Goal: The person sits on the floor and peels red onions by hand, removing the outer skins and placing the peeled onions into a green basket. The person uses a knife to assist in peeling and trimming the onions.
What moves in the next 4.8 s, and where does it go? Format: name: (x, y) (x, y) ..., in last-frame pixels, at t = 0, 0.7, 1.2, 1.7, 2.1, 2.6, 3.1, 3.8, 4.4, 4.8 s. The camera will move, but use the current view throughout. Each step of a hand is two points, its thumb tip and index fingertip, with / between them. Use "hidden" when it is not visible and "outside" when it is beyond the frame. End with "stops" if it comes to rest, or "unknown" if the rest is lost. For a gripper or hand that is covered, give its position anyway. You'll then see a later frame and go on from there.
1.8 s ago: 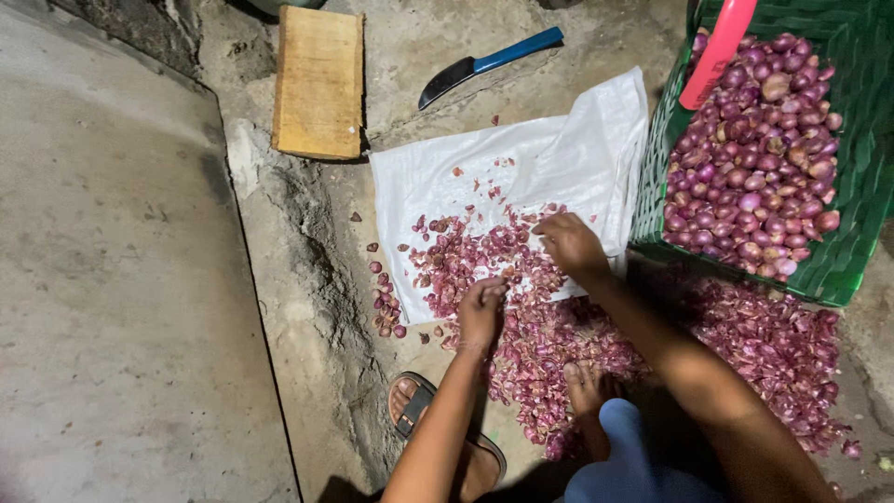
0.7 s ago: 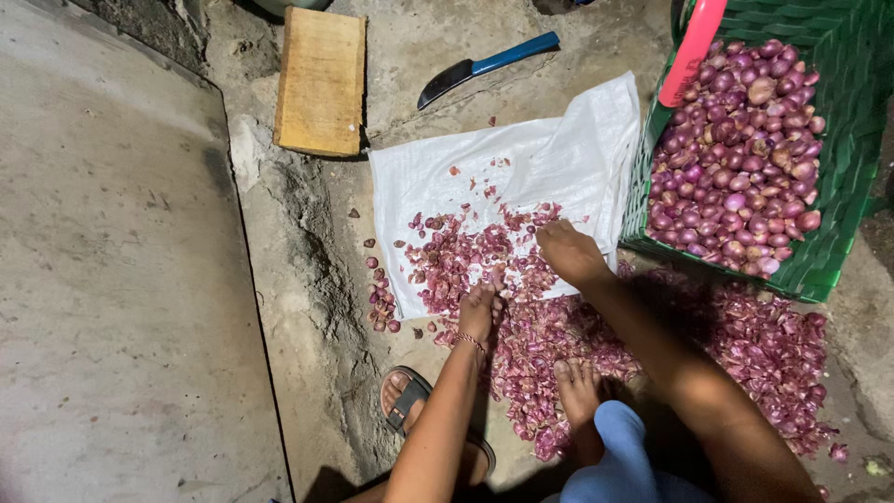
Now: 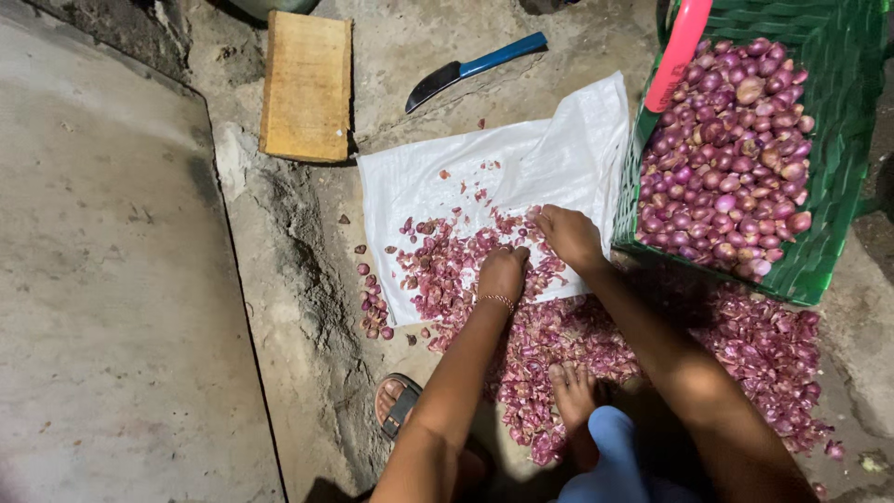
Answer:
handful of small red onion pieces: (499, 290) (508, 277) (503, 277) (510, 278) (519, 286) hidden hidden (490, 300) (514, 290) hidden
left hand: (523, 260)/(524, 255) (498, 262)/(512, 260) (487, 255)/(509, 250) (498, 258)/(514, 252) (514, 269)/(517, 265) (529, 272)/(532, 269) (523, 293)/(522, 290) (465, 287)/(492, 280) (470, 274)/(507, 259) (423, 287)/(452, 274)
right hand: (534, 215)/(548, 227) (533, 210)/(536, 225) (533, 223)/(539, 219) (522, 236)/(522, 246) (521, 244)/(520, 260) (533, 257)/(516, 253) (522, 288)/(532, 288) (529, 232)/(535, 229) (531, 246)/(501, 269) (602, 260)/(601, 279)

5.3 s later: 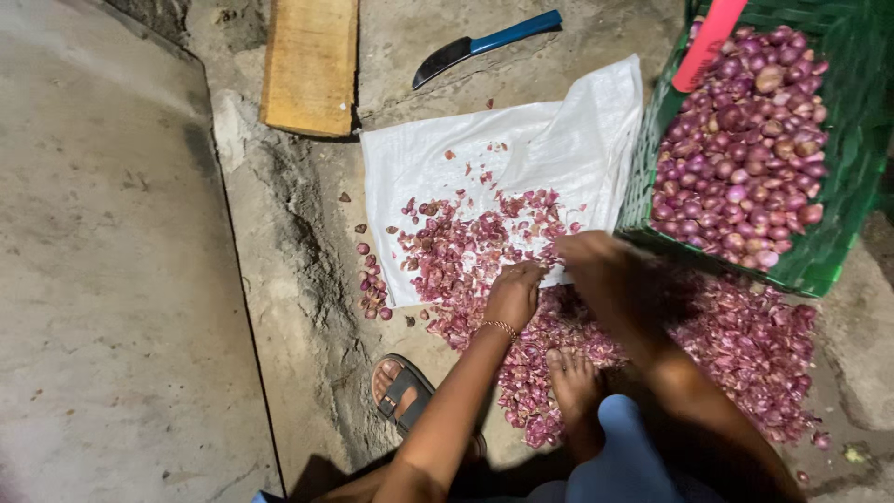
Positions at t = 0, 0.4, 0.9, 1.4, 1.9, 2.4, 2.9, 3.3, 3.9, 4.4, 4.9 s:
small red onion: hidden hidden hidden (523, 265) (513, 286) (494, 291) (370, 281) hidden hidden hidden hidden
left hand: (528, 280)/(540, 272) (528, 271)/(531, 267) (523, 277)/(524, 264) (510, 280)/(509, 266) (511, 292)/(508, 278) (497, 285)/(498, 280) (381, 272)/(378, 269) (437, 281)/(438, 272) (487, 291)/(491, 284) (520, 291)/(522, 283) (418, 267)/(420, 261)
right hand: (568, 252)/(563, 249) (553, 257)/(554, 257) (540, 232)/(536, 228) (530, 256)/(530, 258) (518, 277)/(522, 279) (543, 238)/(546, 235) (565, 224)/(568, 222) (517, 245)/(521, 252) (517, 269)/(519, 261) (533, 273)/(527, 287) (533, 251)/(540, 264)

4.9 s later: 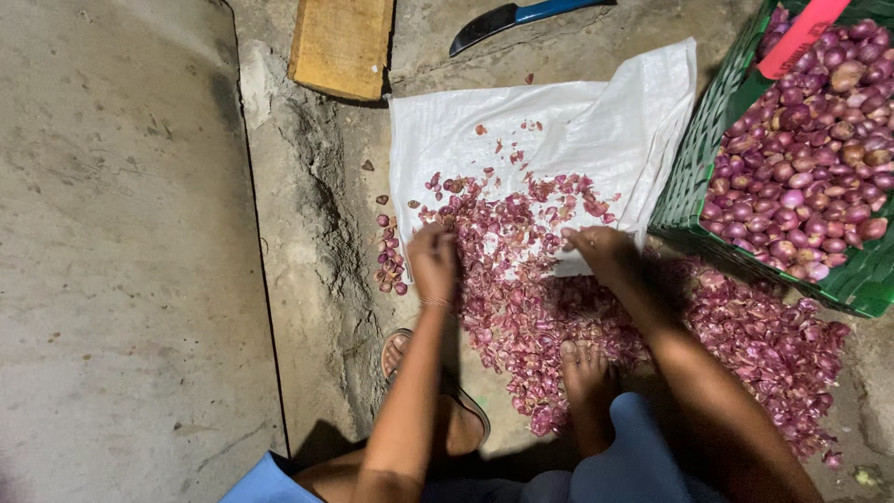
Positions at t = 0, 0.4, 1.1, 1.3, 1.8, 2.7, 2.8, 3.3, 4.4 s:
left hand: (446, 240)/(448, 234) (388, 252)/(385, 235) (394, 252)/(386, 236) (389, 251)/(394, 235) (468, 234)/(472, 228) (535, 276)/(535, 275) (536, 281)/(536, 278) (521, 294)/(526, 289) (481, 269)/(482, 255)
right hand: (566, 235)/(570, 249) (548, 225)/(550, 225) (569, 226)/(567, 242) (570, 231)/(563, 249) (574, 228)/(538, 228) (556, 274)/(542, 278) (559, 273)/(545, 277) (575, 273)/(563, 281) (516, 264)/(516, 263)

